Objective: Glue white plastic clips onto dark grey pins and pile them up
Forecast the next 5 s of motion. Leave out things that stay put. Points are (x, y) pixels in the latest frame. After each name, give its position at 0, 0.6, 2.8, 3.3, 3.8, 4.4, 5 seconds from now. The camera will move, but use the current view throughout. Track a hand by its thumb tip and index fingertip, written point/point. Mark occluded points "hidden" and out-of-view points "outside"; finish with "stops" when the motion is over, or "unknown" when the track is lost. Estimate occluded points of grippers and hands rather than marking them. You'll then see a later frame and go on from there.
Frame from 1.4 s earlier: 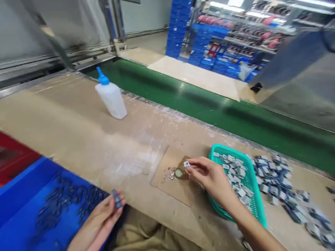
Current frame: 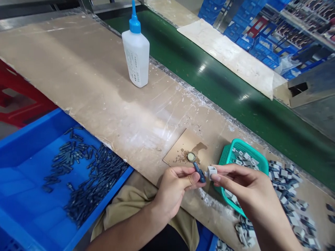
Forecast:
dark grey pin: (199, 172) (207, 175) hidden hidden hidden hidden hidden
white plastic clip: hidden hidden hidden (243, 159) (206, 158) (193, 156) (205, 176)
dark grey pin: hidden hidden hidden hidden hidden (139, 181) (182, 175)
left hand: (204, 174)/(197, 174) (208, 178)/(207, 182) unknown
right hand: (212, 177)/(211, 170) (215, 186)/(215, 176) (293, 178)/(289, 176) (242, 161)/(241, 160) (208, 161)/(207, 155) (197, 159)/(193, 154) (203, 180)/(204, 175)

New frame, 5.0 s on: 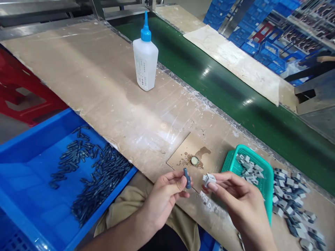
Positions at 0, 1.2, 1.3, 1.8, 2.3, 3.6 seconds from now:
white plastic clip: hidden hidden hidden (234, 186) (249, 179) (208, 179)
right hand: (207, 184)/(208, 179) (285, 189)/(288, 185) (274, 188)/(275, 183) (236, 185)/(232, 184) (251, 180)/(247, 170) (209, 186)/(212, 172)

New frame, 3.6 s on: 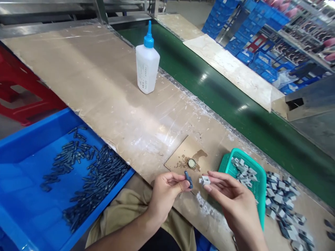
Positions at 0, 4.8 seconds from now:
right hand: (205, 188)/(208, 174) (303, 190)/(293, 177)

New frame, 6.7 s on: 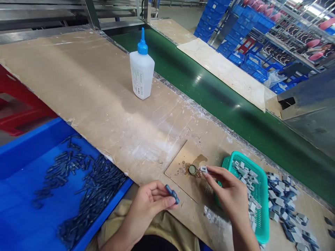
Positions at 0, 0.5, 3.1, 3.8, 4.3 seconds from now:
white plastic clip: (204, 169) (216, 189) hidden hidden hidden
dark grey pin: (172, 194) (204, 189) hidden hidden hidden
white plastic clip: hidden hidden (217, 170) (198, 170) (212, 178)
dark grey pin: hidden hidden hidden (164, 206) (187, 188)
left hand: (178, 198)/(170, 196) (213, 195)/(199, 191) unknown
right hand: (205, 175)/(205, 169) (216, 195)/(217, 187) (218, 174)/(221, 165) (200, 173)/(202, 168) (215, 181)/(220, 176)

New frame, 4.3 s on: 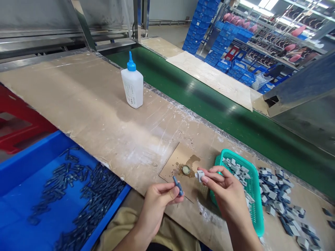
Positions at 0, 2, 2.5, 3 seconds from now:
white plastic clip: hidden hidden (243, 178) (209, 166)
right hand: (203, 177)/(209, 173) (223, 185)/(219, 174) (244, 177)/(237, 171) (209, 169)/(207, 164)

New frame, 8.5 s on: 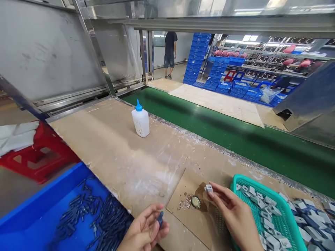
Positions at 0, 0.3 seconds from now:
white plastic clip: (209, 189) (203, 194)
right hand: (210, 193)/(208, 185) (205, 197)/(203, 192)

